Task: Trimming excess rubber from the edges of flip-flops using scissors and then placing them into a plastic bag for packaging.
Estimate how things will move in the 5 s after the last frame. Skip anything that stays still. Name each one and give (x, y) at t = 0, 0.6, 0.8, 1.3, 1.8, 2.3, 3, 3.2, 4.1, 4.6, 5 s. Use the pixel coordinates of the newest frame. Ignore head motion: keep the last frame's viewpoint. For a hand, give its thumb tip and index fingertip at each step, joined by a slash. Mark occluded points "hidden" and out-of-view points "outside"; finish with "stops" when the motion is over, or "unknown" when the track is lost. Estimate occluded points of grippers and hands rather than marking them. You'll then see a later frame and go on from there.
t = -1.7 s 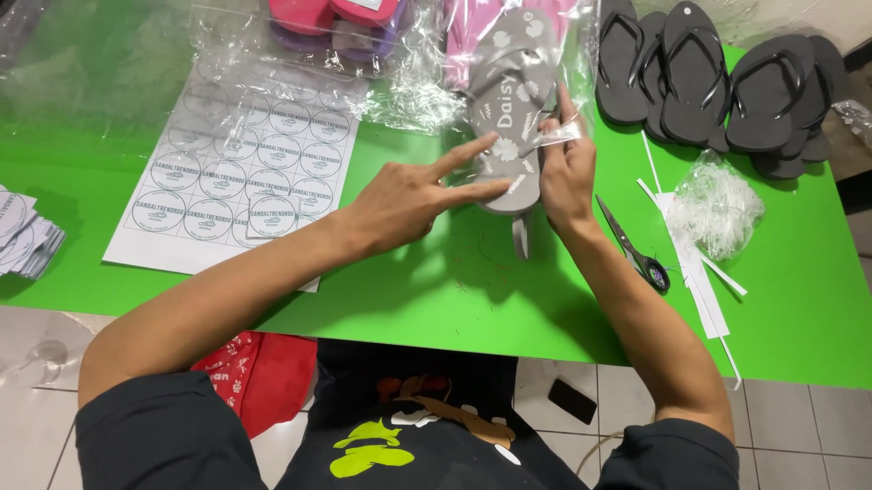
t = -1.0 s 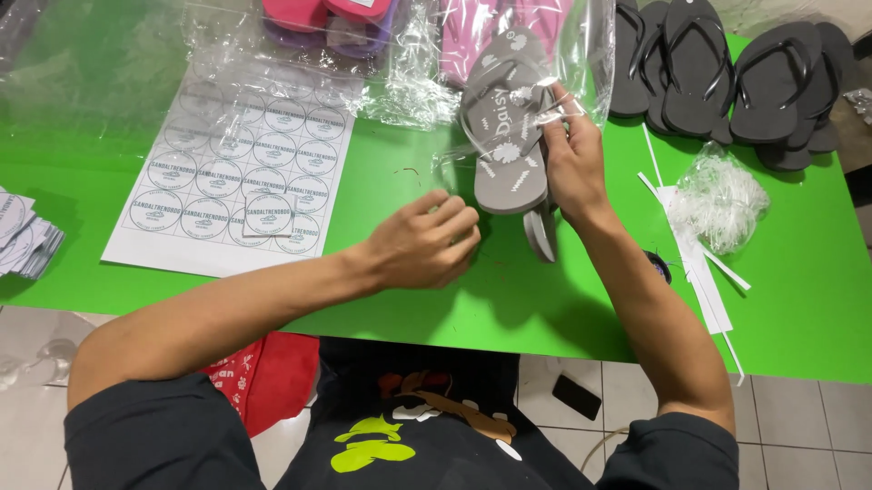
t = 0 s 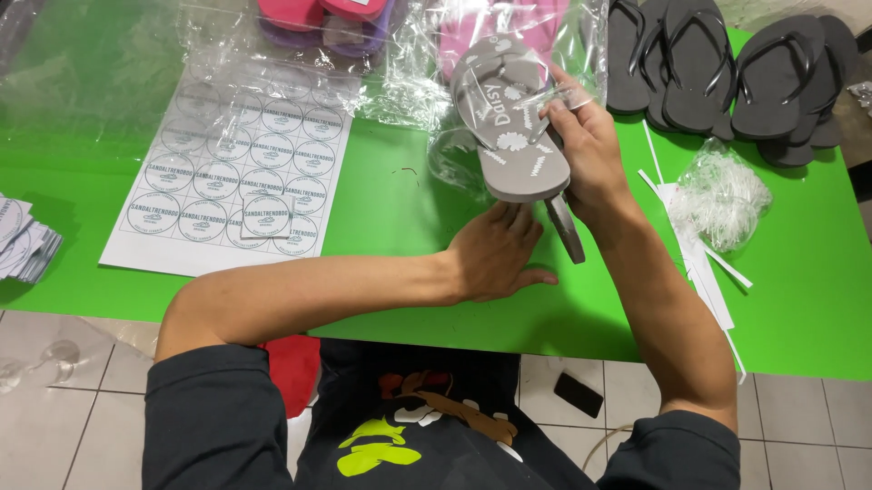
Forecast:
gray Daisy flip-flop: (508, 120) (495, 137) (481, 141) (476, 104) (509, 75) (490, 114) (545, 99) (501, 109) (472, 140) stops
gray Daisy flip-flop: (565, 229) (556, 234) (533, 235) (525, 237) (609, 56) (536, 224) (546, 220) (563, 80) (541, 136) (539, 134) (554, 110)
clear plastic bag: (518, 93) (515, 107) (513, 111) (525, 111) (555, 85) (534, 111) (567, 120) (540, 130) (507, 159) (499, 164) (509, 169)
left hand: (557, 283)/(530, 226) (552, 306)/(561, 242) (555, 317)/(564, 245) (511, 191)/(531, 177) (528, 206)/(563, 194) (446, 183)/(497, 135) (498, 204)/(517, 102) (447, 224)/(483, 132) (410, 245)/(442, 157) (507, 335)/(513, 277) (559, 339)/(550, 270)
right hand: (549, 107)/(548, 68) (537, 118)/(540, 78) (521, 121)/(535, 80) (508, 145)/(502, 101) (555, 83)/(558, 50) (530, 107)/(524, 84) (594, 96)/(595, 64) (536, 108)/(537, 79) (507, 244)/(519, 189) (507, 211)/(521, 171) (488, 136)/(507, 89)

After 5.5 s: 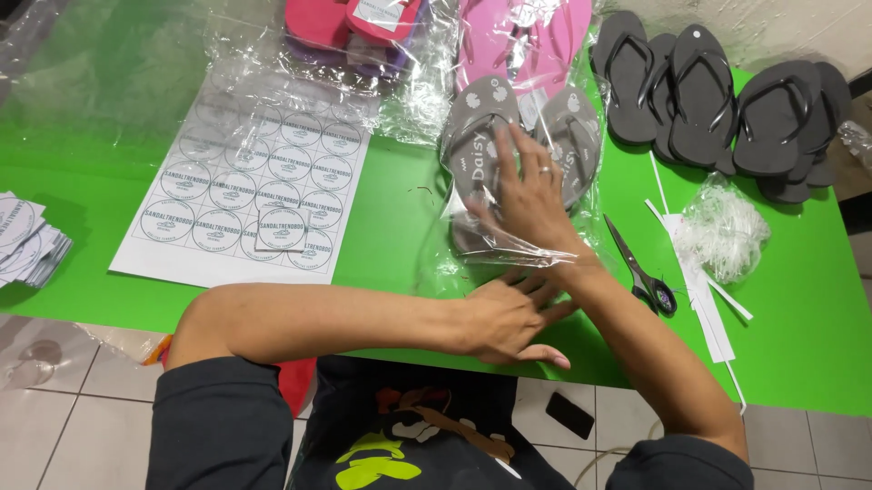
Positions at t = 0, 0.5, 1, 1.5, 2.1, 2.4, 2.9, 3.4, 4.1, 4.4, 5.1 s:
gray Daisy flip-flop: (477, 161) (493, 137) (493, 137) (493, 137) (493, 137) (493, 137) (480, 135) (488, 140) (493, 150) stops
gray Daisy flip-flop: (570, 150) (573, 156) (558, 156) (563, 148) (549, 170) (549, 170) (544, 171) (554, 166) (559, 172) stops
clear plastic bag: (515, 191) (516, 189) (516, 190) (522, 190) (511, 206) (500, 213) (495, 209) (504, 209) stops
left hand: (571, 364)/(579, 299) (569, 382)/(585, 334) (567, 384)/(586, 338) (568, 390)/(587, 339) (448, 235)/(443, 164) (394, 227)/(399, 178) (385, 240)/(383, 180) (397, 259)/(382, 194) (291, 233)/(296, 202) (202, 248)/(200, 225) (269, 239)/(274, 237)
right hand: (471, 215)/(497, 135) (506, 214)/(537, 161) (508, 230)/(541, 162) (532, 244)/(538, 186) (589, 291)/(595, 293) (590, 83)/(586, 81) (600, 114)/(603, 117) (616, 83)/(616, 92) (623, 96)/(623, 91) (604, 139)/(605, 135) (583, 194)/(583, 190)

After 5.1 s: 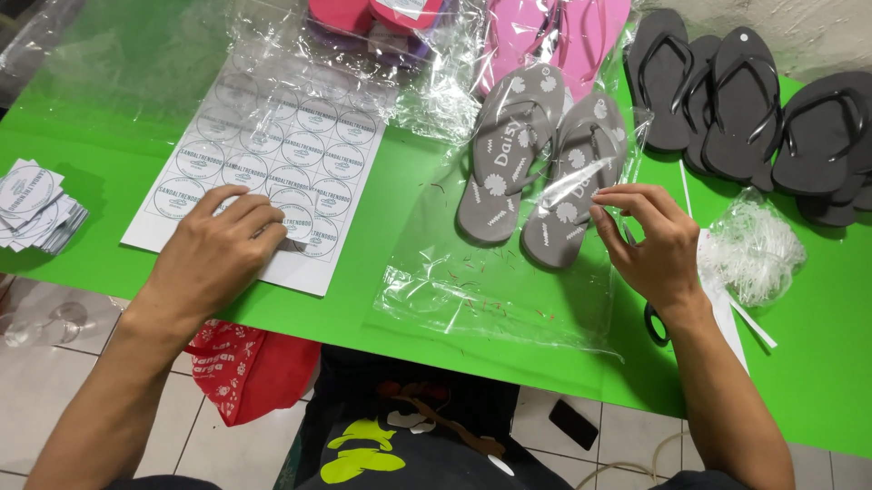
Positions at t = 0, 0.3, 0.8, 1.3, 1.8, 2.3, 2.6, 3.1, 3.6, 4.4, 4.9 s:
clear plastic bag: (520, 215) (520, 215) (525, 212) (540, 214) (541, 213) (535, 208) (529, 210) (526, 208) (527, 202) (528, 201) (533, 192)
small white paper label: (290, 227) (378, 257) (535, 307) (563, 249) (563, 236) stops
left hand: (271, 229)/(276, 227) (334, 267)/(351, 268) (510, 324)/(518, 324) (530, 283)/(527, 290) (559, 295)/(510, 287) (472, 338)/(484, 283) (400, 321)/(424, 272) (385, 298)/(395, 290) (395, 273)/(409, 258) (406, 260)/(426, 240) (474, 332)/(517, 293)
right hand: (596, 205)/(595, 201) (528, 316)/(528, 287) (575, 293)/(556, 296) (578, 294)/(571, 302) (580, 308)/(571, 310) (560, 363)/(576, 316) (571, 369)/(575, 331) (604, 367)/(600, 341) (601, 354)/(601, 335) (608, 325)/(612, 316) (543, 330)/(548, 288)

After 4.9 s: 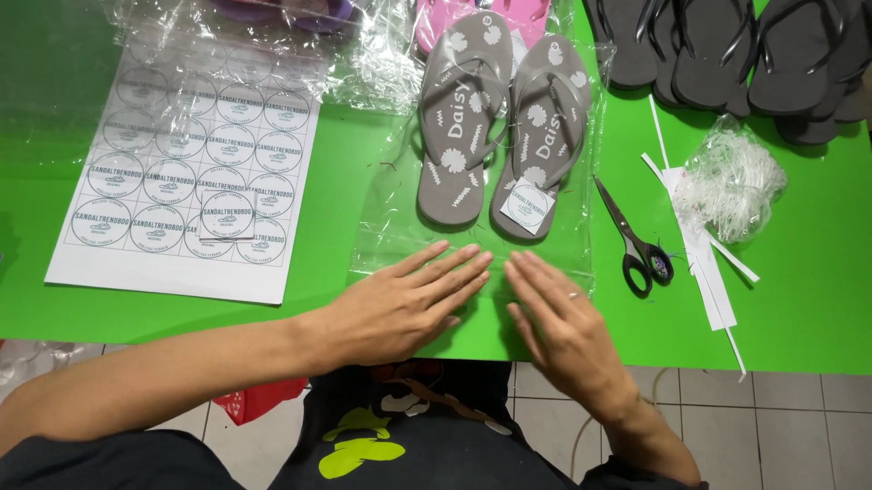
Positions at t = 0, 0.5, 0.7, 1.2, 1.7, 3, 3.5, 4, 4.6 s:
gray Daisy flip-flop: (462, 118) (462, 118) (462, 118) (465, 128) (489, 28) (463, 8) stops
gray Daisy flip-flop: (541, 136) (541, 136) (541, 136) (543, 146) (599, 33) (543, 10) stops
clear plastic bag: (486, 163) (490, 167) (490, 165) (492, 174) (529, 76) (491, 51) stops
small white paper label: (526, 206) (526, 206) (526, 206) (531, 210) (579, 127) (520, 42) stops
left hand: (446, 321)/(484, 274) (401, 317)/(431, 257) (395, 246)/(408, 234) (422, 148)/(433, 88) (430, 38)/outside (392, 191)/(353, 137) (469, 193)/(447, 138) (501, 176)/(500, 135) (432, 194)/(418, 146)
right hand: (519, 306)/(518, 262) (546, 317)/(544, 272) (569, 311)/(562, 270) (589, 154)/(605, 117) (681, 18)/(665, 3) (585, 159)/(591, 126) (586, 173)/(591, 149) (587, 178)/(585, 160) (532, 229)/(531, 177)

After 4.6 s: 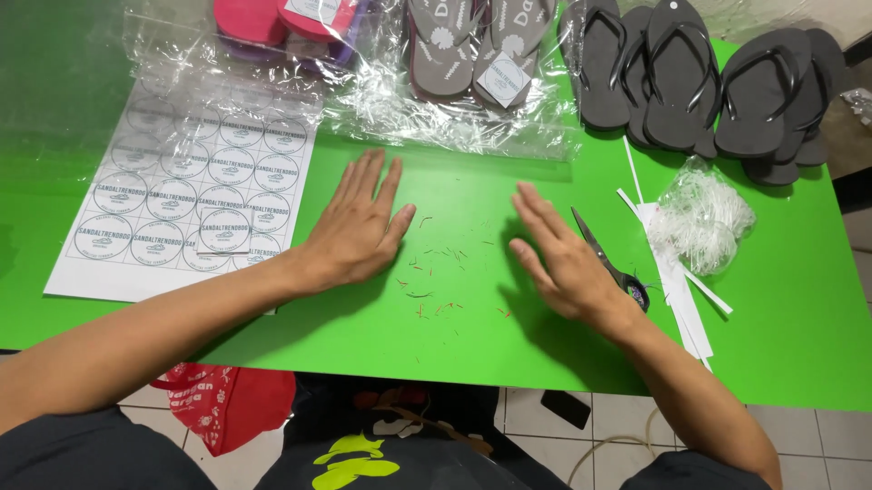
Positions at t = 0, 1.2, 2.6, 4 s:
black scissors: (613, 269) (597, 234) (637, 256) (474, 134)
small rubber scraps: (439, 275) (458, 294) (517, 310) (581, 259)
left hand: (417, 214)/(406, 170) (522, 228)/(532, 182) (540, 270)/(595, 209) (509, 157)/(501, 158)
right hand: (511, 251)/(511, 202) (593, 226)/(598, 221) (670, 214)/(693, 214) (479, 259)/(492, 209)

